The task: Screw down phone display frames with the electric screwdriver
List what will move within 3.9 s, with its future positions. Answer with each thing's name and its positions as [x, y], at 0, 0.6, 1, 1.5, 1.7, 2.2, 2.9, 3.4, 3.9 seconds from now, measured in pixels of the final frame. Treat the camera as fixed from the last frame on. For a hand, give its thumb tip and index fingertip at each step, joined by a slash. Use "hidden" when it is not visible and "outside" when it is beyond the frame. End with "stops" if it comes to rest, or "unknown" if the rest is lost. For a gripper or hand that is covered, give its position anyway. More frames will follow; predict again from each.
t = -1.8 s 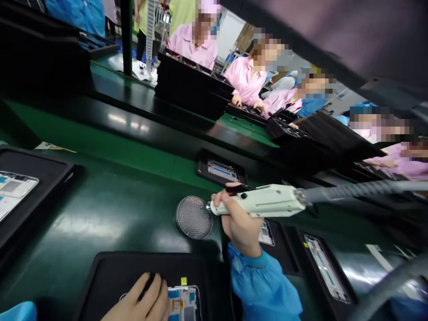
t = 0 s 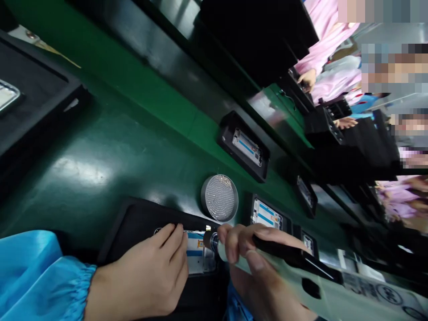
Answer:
white electric screwdriver: [321, 290] [285, 272] [283, 273] [318, 284] outside hidden hidden hidden hidden
phone display frame: [182, 250] [182, 250] [182, 250] [182, 250] [184, 250] [208, 304] [202, 298] [201, 297] [200, 301]
left hand: [184, 277]/[188, 253] [186, 273]/[189, 252] [185, 273]/[188, 253] [188, 280]/[188, 252] [183, 273]/[186, 243] outside/[212, 308] outside/[208, 307] [190, 320]/[212, 304] outside/[218, 306]
right hand: [247, 249]/[264, 235] [238, 247]/[252, 232] [234, 244]/[246, 235] [247, 246]/[262, 236] [351, 270]/[395, 266] unknown

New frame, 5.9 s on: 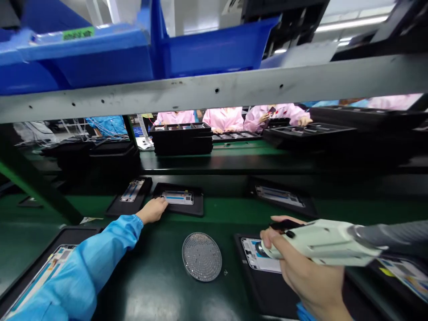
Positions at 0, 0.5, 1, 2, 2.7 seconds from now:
white electric screwdriver: [318, 243] [342, 249] [242, 234] [206, 222] [183, 288]
black foam tray: [178, 200] [161, 273] outside stops
phone display frame: [177, 197] [161, 265] outside outside outside
left hand: [170, 214]/[170, 206] [121, 309]/[141, 303] outside outside outside
right hand: [266, 227]/[277, 220] [274, 230]/[285, 221] [211, 232]/[219, 225] [189, 225]/[195, 219] [177, 292]/[174, 277]

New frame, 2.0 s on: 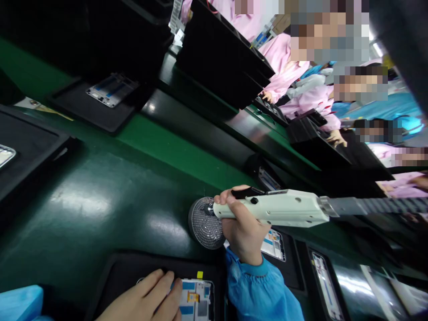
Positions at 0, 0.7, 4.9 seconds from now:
white electric screwdriver: [271, 209] outside [415, 309]
phone display frame: [174, 301] [174, 301] [182, 316]
left hand: [177, 314]/[177, 301] outside/[177, 310] [189, 296]/[184, 276]
right hand: [228, 195]/[238, 190] [221, 304]/[229, 291] outside/[329, 249]

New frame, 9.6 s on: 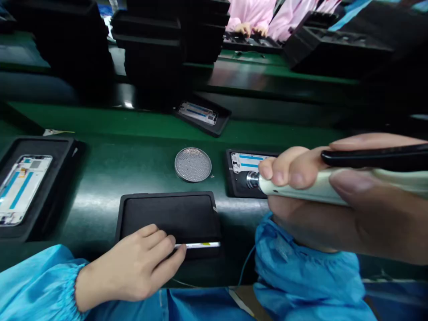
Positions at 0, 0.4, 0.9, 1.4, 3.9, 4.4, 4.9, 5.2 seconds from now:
white electric screwdriver: [348, 183] [370, 184] [400, 186] [425, 191] hidden [268, 136] [206, 124] [201, 127]
phone display frame: [183, 245] [182, 243] [182, 247] [182, 249] [94, 109] stops
black foam tray: [199, 114] [199, 114] [199, 114] [199, 114] [153, 165] [158, 222] [167, 225] [167, 225]
phone display frame: [198, 113] [198, 113] [198, 113] [198, 113] [151, 163] [160, 225] [170, 221] [170, 221]
left hand: [170, 256]/[184, 246] [171, 257]/[183, 247] [174, 257]/[191, 246] [176, 254]/[198, 248] [126, 189]/[132, 187] [161, 241]/[160, 216] [175, 238]/[180, 232] [173, 230]/[176, 223]

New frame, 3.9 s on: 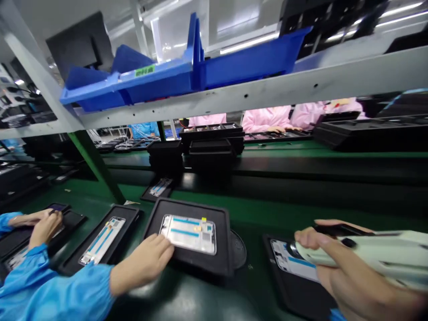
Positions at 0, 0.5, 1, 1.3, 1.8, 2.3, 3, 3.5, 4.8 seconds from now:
white electric screwdriver: hidden [275, 228] [229, 209] [226, 210] [226, 211] [234, 213] [221, 260] hidden [204, 253]
black foam tray: [189, 236] [187, 305] [197, 320] stops
phone display frame: [188, 234] [189, 308] [201, 311] stops
left hand: [166, 253]/[170, 253] outside/[191, 298] outside outside outside outside/[206, 310] outside/[206, 303] outside/[208, 310] outside/[207, 308]

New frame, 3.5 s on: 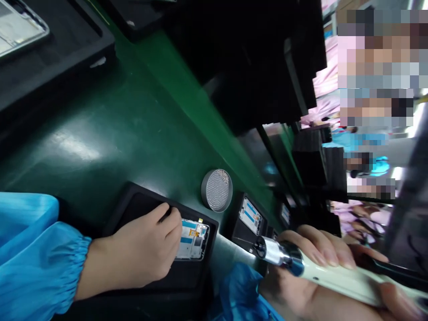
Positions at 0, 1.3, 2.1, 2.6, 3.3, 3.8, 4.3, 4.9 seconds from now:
white electric screwdriver: hidden [296, 264] [294, 270] [364, 297] outside outside outside outside
phone display frame: [181, 238] [181, 238] [181, 238] [180, 240] [216, 292] [209, 296] [206, 294] [197, 264]
left hand: [171, 256]/[177, 232] [171, 257]/[178, 232] [172, 260]/[178, 231] [170, 254]/[181, 228] [197, 291]/[208, 282] [186, 296]/[208, 287] [182, 298]/[209, 283] [188, 248]/[206, 240]

